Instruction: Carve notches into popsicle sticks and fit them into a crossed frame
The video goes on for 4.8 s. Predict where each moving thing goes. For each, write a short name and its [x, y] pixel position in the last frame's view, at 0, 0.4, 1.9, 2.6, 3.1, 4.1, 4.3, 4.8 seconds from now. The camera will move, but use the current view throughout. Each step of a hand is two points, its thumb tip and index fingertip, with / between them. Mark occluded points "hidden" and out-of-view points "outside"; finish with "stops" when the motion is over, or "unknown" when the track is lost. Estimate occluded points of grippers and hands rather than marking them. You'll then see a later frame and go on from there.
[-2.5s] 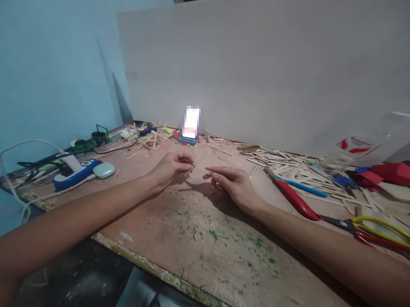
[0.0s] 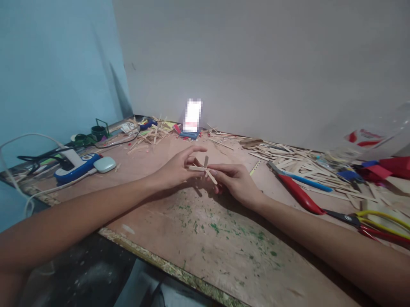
crossed popsicle stick frame: [206, 170] [206, 171] [211, 189] [213, 172] [213, 169] [216, 174] [215, 175] [216, 178]
left hand: [208, 168]/[209, 159] [202, 157]/[202, 156] [212, 177]/[209, 178] [207, 164]/[209, 166] [208, 172]/[210, 179] [208, 175]/[207, 181] [210, 175]/[207, 190] [210, 179]/[210, 183]
right hand: [208, 170]/[206, 172] [208, 172]/[205, 175] [208, 175]/[207, 180] [212, 175]/[212, 174] [209, 175]/[207, 179] [207, 179]/[208, 181] [207, 181]/[207, 188] [206, 184]/[207, 186]

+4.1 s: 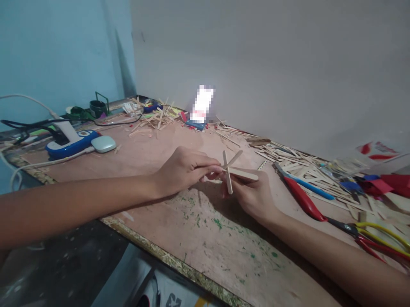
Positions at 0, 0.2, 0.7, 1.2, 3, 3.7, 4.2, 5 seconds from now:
crossed popsicle stick frame: [227, 169] [227, 170] [228, 174] [225, 163] [217, 164] [219, 166] [221, 173] [214, 182]
left hand: [221, 169]/[217, 176] [223, 169]/[217, 185] [222, 174]/[220, 178] [220, 162]/[223, 164] [209, 185]/[203, 177] [209, 181]/[198, 175] [215, 156]/[194, 171] [215, 165]/[202, 178]
right hand: [217, 174]/[216, 175] [218, 175]/[215, 183] [216, 179]/[215, 180] [221, 167]/[215, 168] [224, 161]/[221, 169] [228, 165]/[240, 148] [225, 169]/[226, 173] [220, 193]/[218, 189]

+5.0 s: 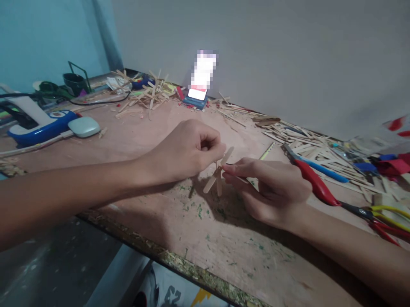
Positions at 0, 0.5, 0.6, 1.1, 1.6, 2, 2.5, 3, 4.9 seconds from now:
crossed popsicle stick frame: [220, 169] [222, 161] [222, 151] [227, 155] [227, 151] [227, 147] [231, 147] [228, 148] [235, 150]
left hand: [222, 148]/[206, 164] [223, 144]/[207, 160] [223, 138]/[206, 156] [225, 146]/[212, 161] [226, 137]/[210, 154] [226, 128]/[209, 150] [236, 165]/[211, 170] [219, 169]/[203, 165] [233, 138]/[214, 163]
right hand: [228, 183]/[225, 177] [223, 175]/[226, 166] [238, 151]/[232, 169] [220, 157]/[222, 179] unknown

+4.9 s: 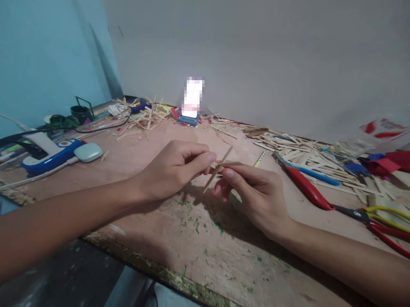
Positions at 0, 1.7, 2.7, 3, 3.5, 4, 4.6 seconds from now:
crossed popsicle stick frame: [218, 165] [219, 169] [215, 172] [215, 170] [218, 172] [214, 173] [215, 164]
left hand: [215, 156]/[202, 179] [218, 162]/[204, 183] [217, 155]/[206, 178] [218, 153]/[205, 177] [219, 160]/[204, 183] [217, 160]/[200, 181] [215, 146]/[200, 169]

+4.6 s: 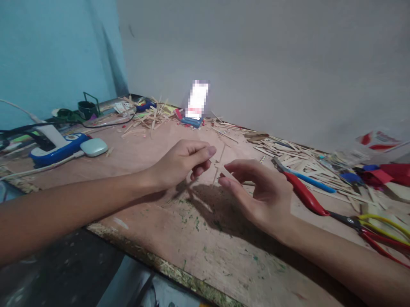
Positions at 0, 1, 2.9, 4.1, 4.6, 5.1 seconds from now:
crossed popsicle stick frame: [218, 165] [219, 168] [221, 168] [202, 161] [192, 170] hidden
notched popsicle stick: hidden hidden [231, 170] [229, 176] [223, 179] [216, 183]
left hand: [219, 148]/[204, 169] [229, 165]/[222, 177] [218, 168]/[215, 177] [212, 162]/[210, 159] [182, 167]/[204, 169] [207, 164]/[209, 168]

